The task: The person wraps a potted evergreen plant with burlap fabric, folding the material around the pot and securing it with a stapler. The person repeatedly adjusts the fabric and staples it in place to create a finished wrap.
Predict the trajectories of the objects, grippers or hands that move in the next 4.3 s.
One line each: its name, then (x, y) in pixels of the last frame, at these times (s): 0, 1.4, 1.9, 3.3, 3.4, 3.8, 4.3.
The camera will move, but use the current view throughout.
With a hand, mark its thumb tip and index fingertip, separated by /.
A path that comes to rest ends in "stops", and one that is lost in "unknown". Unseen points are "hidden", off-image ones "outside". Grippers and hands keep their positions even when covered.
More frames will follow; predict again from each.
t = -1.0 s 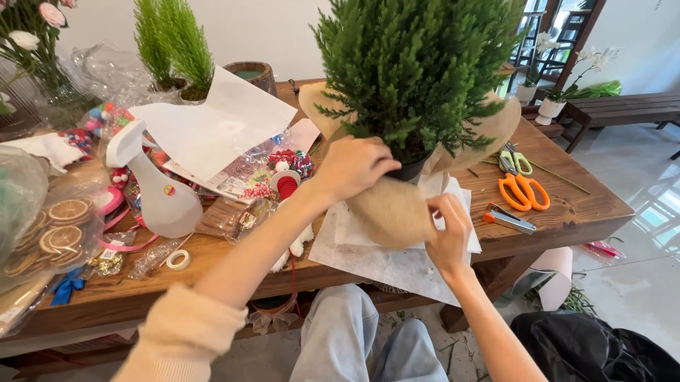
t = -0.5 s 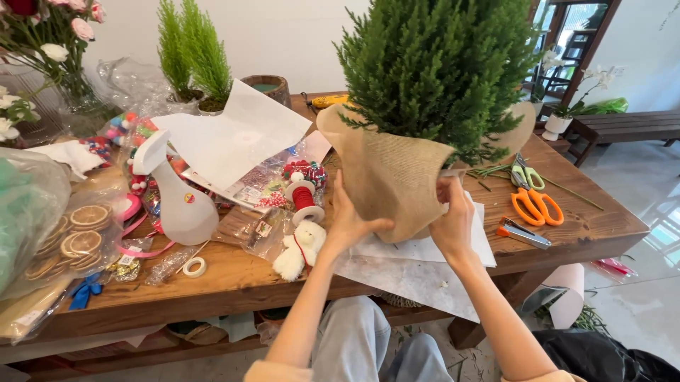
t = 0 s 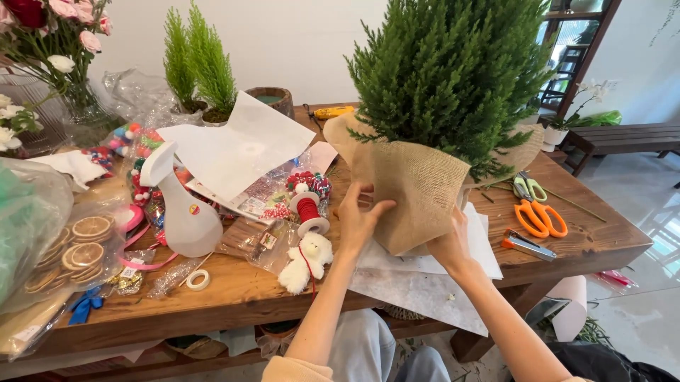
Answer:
tan burlap fabric: (412, 193) (403, 208) (407, 208) (414, 205) stops
left hand: (399, 204)/(376, 191) (365, 199)/(370, 200) (374, 201)/(372, 192) (383, 195)/(377, 184) (383, 196)/(379, 186) (374, 197)/(380, 189) (375, 198)/(376, 193)
right hand: (429, 218)/(423, 205) (374, 208)/(378, 200) (381, 200)/(379, 198) (400, 199)/(393, 196) (400, 200)/(394, 197) (397, 199)/(392, 196) (381, 233)/(390, 215)

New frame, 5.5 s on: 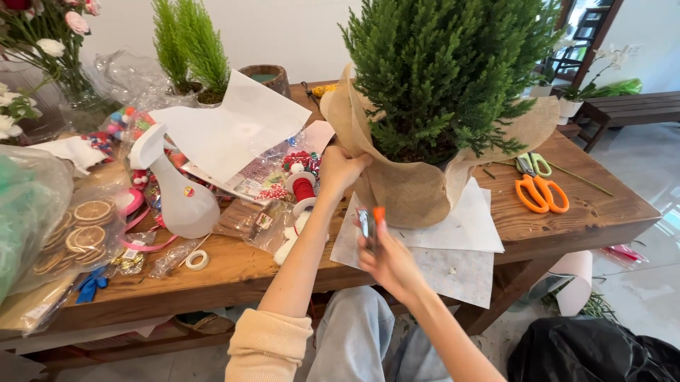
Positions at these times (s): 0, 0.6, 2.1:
orange and silver stapler: (371, 227) (364, 190) (498, 233)
left hand: (368, 160)/(361, 168) (368, 154)/(360, 156) (399, 208)/(354, 169)
right hand: (380, 223)/(355, 221) (378, 175)/(352, 177) (488, 236)/(493, 228)

